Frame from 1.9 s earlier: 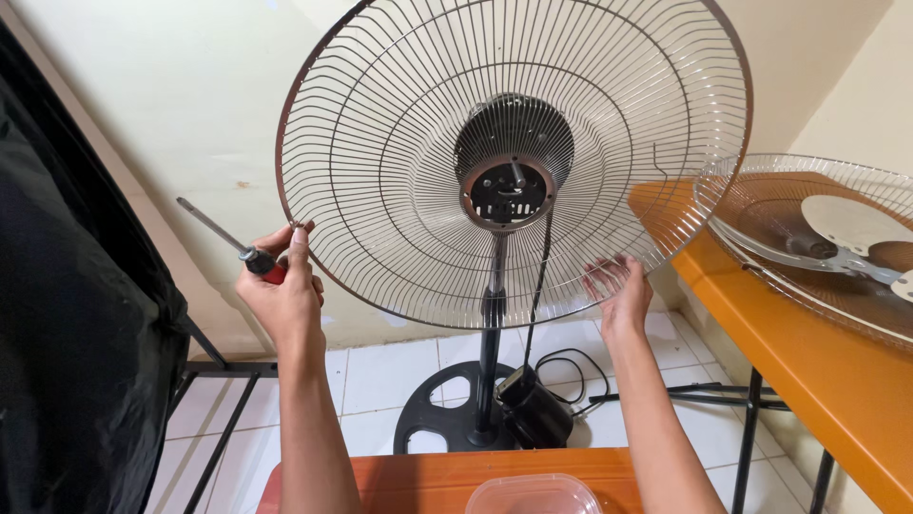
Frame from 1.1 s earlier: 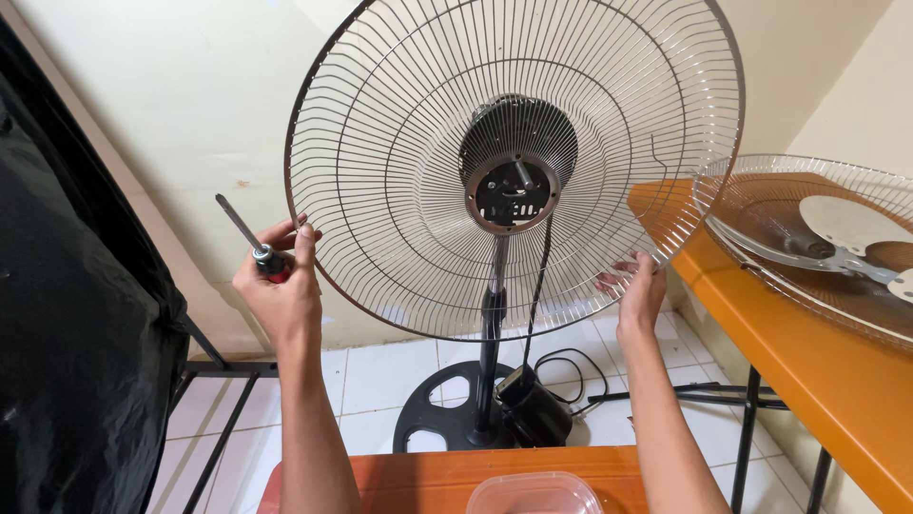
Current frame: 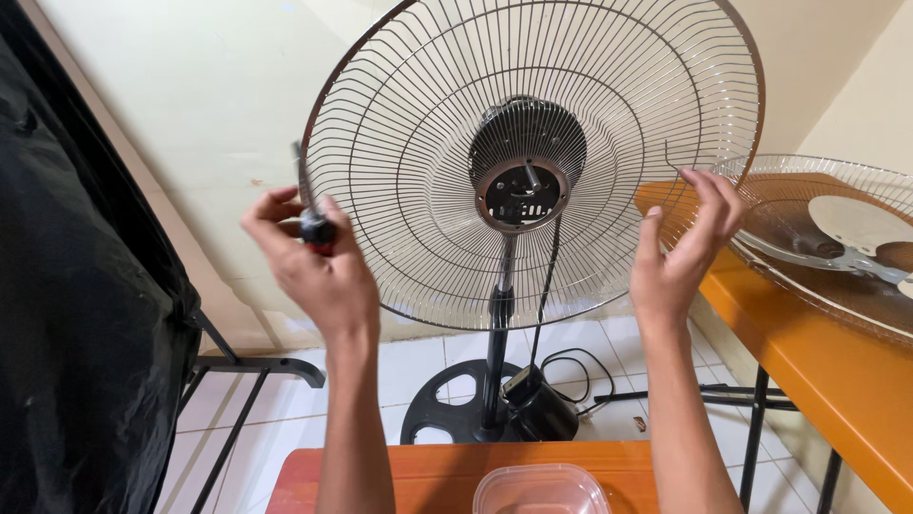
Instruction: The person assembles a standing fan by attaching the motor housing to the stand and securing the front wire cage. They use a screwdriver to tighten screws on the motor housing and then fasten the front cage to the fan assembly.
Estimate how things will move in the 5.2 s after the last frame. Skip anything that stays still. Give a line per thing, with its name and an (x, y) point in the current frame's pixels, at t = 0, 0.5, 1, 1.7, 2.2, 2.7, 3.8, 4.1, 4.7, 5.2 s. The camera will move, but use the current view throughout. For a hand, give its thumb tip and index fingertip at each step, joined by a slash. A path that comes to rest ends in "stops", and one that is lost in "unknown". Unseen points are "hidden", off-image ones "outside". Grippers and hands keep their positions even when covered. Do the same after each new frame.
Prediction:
red and black screwdriver: (312, 223) (504, 261) (494, 403) (445, 388) stops
clear plastic container: (541, 495) (541, 495) (552, 471) (524, 419) stops
left hand: (329, 200)/(298, 200) (536, 261)/(498, 245) (515, 447)/(482, 414) (468, 393)/(461, 390) stops
right hand: (655, 213)/(686, 182) (544, 270)/(555, 220) (552, 440)/(557, 388) (525, 457)/(521, 450) (536, 457)/(561, 459) (534, 456)/(560, 461) (537, 451)/(558, 450) (537, 449)/(537, 440) (531, 451)/(529, 441) (527, 454)/(532, 445)

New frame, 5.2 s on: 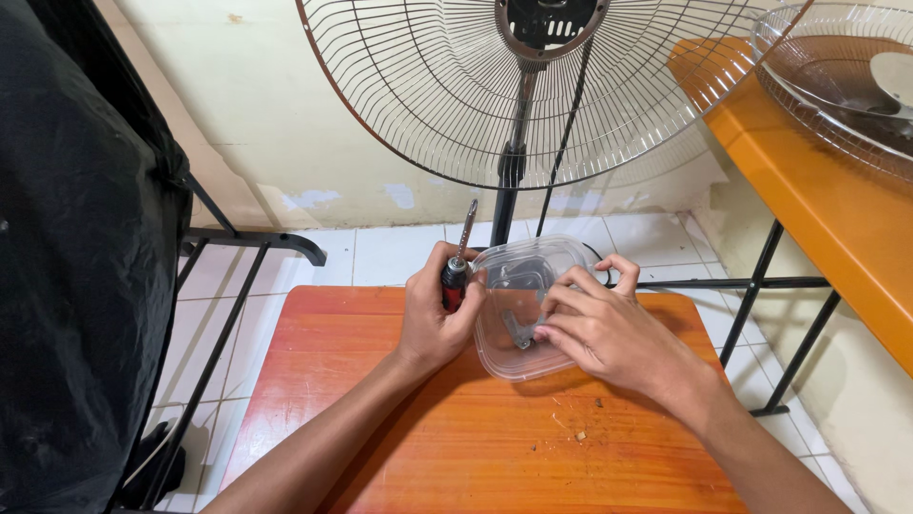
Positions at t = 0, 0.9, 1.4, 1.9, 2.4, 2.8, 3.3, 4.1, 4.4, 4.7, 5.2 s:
U-shaped metal bracket: (521, 331) (521, 331) (521, 331) (521, 331) (521, 331) (521, 331) (521, 331) (540, 322) (515, 320) (544, 385) (544, 385)
right hand: (538, 336)/(543, 331) (569, 332)/(538, 337) (568, 339)/(539, 335) (557, 343)/(533, 334) (541, 346)/(545, 338) (545, 351)/(540, 346) (569, 339)/(546, 317) (572, 339)/(550, 324) (560, 340)/(534, 314) (564, 349)/(540, 325) (565, 350)/(553, 341)

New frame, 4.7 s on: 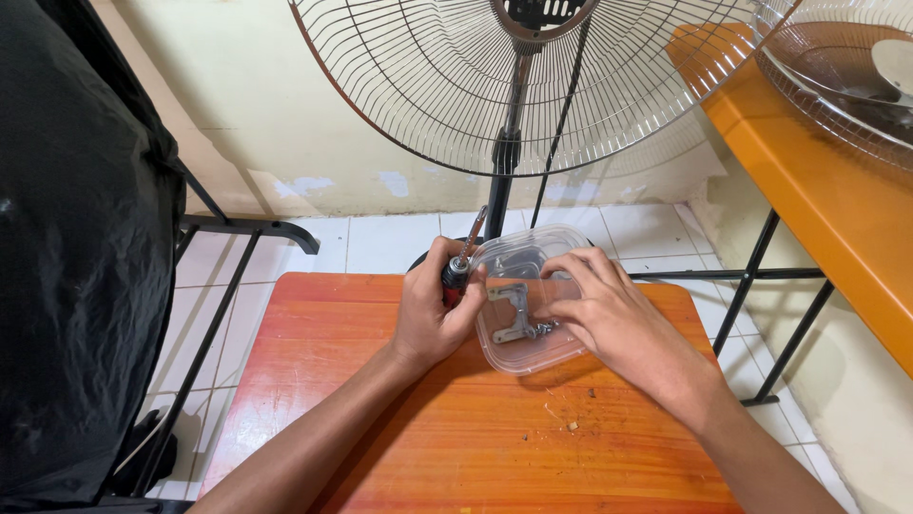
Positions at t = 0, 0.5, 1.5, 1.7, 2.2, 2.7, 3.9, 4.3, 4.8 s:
red and black screwdriver: (459, 266) (462, 265) (490, 275) (496, 283) (513, 184) (525, 17) (577, 36) (578, 45) (576, 51)
clear plastic container: (538, 300) (541, 304) (555, 341) (557, 354) stops
small silver screw: hidden hidden (564, 338) (564, 305) hidden hidden outside stops
left hand: (482, 268)/(471, 262) (484, 271)/(475, 265) (495, 293)/(489, 288) (511, 296)/(502, 276) (576, 196)/(565, 175) (589, 32)/(579, 9) (578, 44)/(595, 22) (574, 55)/(591, 32) (582, 78)/(588, 44)
right hand: (561, 339)/(537, 315) (561, 340)/(549, 331) (571, 334)/(567, 331) (573, 305)/(574, 305) (563, 191)/(544, 194) (605, 45)/(572, 48) outside outside outside

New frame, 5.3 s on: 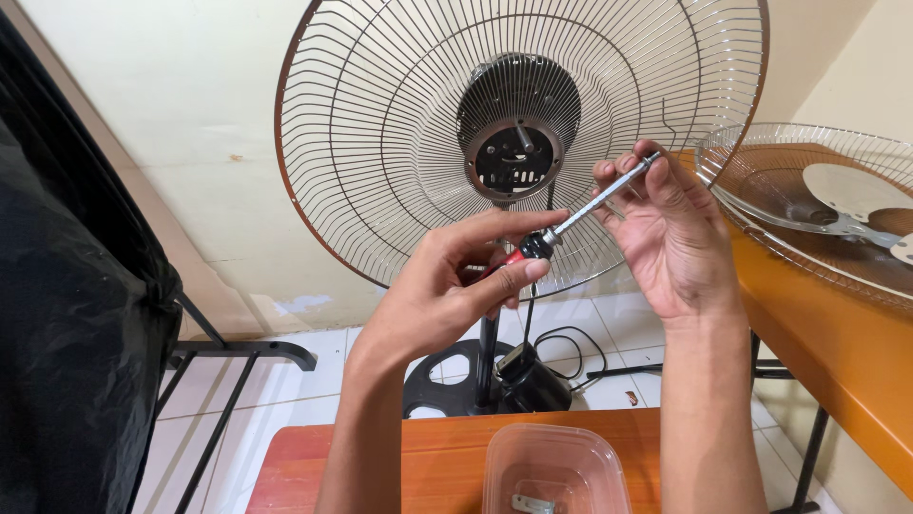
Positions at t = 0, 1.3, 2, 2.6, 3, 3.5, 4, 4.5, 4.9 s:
round wire fan cage with dark rim: (518, 123) (516, 138) (508, 133) (504, 134) (503, 127) (515, 101) (512, 110) stops
red and black screwdriver: (548, 237) (489, 214) (469, 211) (463, 203) (461, 200) (474, 194) (480, 168) (485, 157) (487, 155)
small silver screw: (658, 154) (541, 119) (514, 115) (504, 109) (501, 106) (507, 110) (511, 97) (515, 88) (518, 89)
left hand: (546, 274)/(565, 217) (493, 242)/(492, 195) (475, 233)/(472, 192) (468, 225)/(463, 184) (467, 223)/(462, 183) (480, 213)/(477, 178) (485, 184)/(478, 154) (488, 172)/(482, 145) (492, 167)/(484, 141)
right hand: (668, 172)/(643, 155) (676, 208)/(687, 199) (611, 228)/(627, 210) (638, 210)/(648, 196) (640, 201)/(646, 193) (654, 186)/(665, 178) (650, 190)/(658, 182) stops

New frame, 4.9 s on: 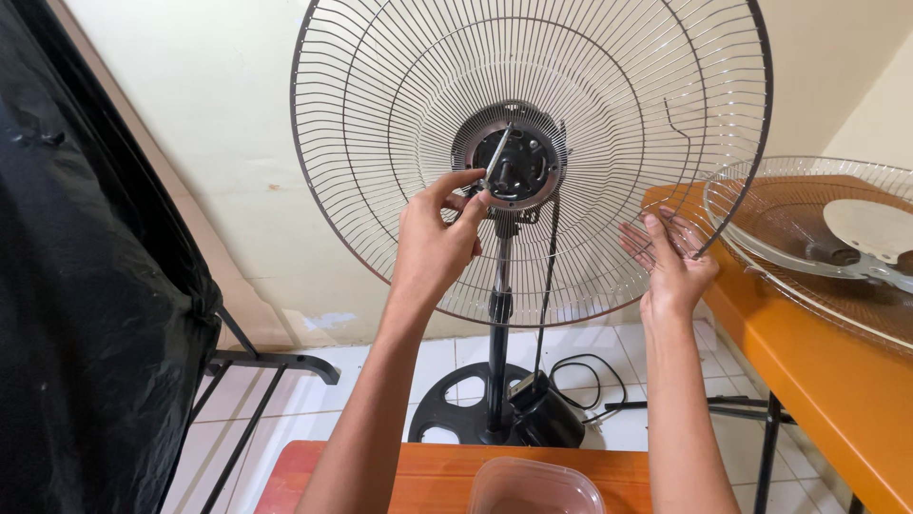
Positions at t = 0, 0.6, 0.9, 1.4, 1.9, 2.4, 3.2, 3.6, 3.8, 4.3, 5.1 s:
red and black screwdriver: (482, 184) (482, 157) (486, 145) (494, 147) (483, 140) (478, 137) (486, 143) (476, 136) (482, 134) (479, 133) (497, 141)
left hand: (485, 196)/(481, 170) (485, 169)/(474, 134) (501, 134)/(467, 102) (494, 161)/(474, 130) (476, 151)/(449, 133) (472, 146)/(429, 105) (473, 165)/(479, 133) (480, 125)/(438, 99) (487, 131)/(459, 107) (477, 125)/(464, 104) (482, 159)/(497, 132)

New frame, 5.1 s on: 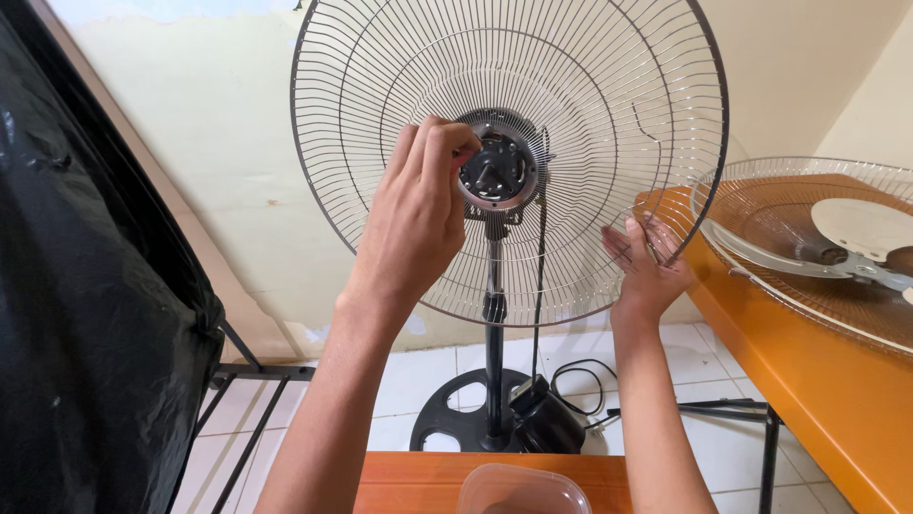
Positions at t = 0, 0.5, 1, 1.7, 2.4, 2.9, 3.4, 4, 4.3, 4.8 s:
red and black screwdriver: (465, 150) (458, 146) (455, 141) (434, 146) (432, 152) (435, 153) (433, 146) (437, 145) (448, 143) (452, 139)
left hand: (452, 168)/(464, 142) (449, 170)/(449, 125) (443, 149)/(440, 123) (437, 137)/(411, 131) (440, 144)/(418, 148) (442, 149)/(421, 148) (434, 153)/(416, 148) (442, 151)/(419, 146) (454, 155)/(439, 148) (463, 146)/(433, 118)
right hand: (631, 222)/(641, 215) (631, 220)/(643, 213) (631, 222)/(643, 214) (636, 219)/(651, 210) (639, 214)/(658, 206) (643, 213)/(664, 205) (640, 216)/(643, 211) (630, 223)/(625, 224) stops

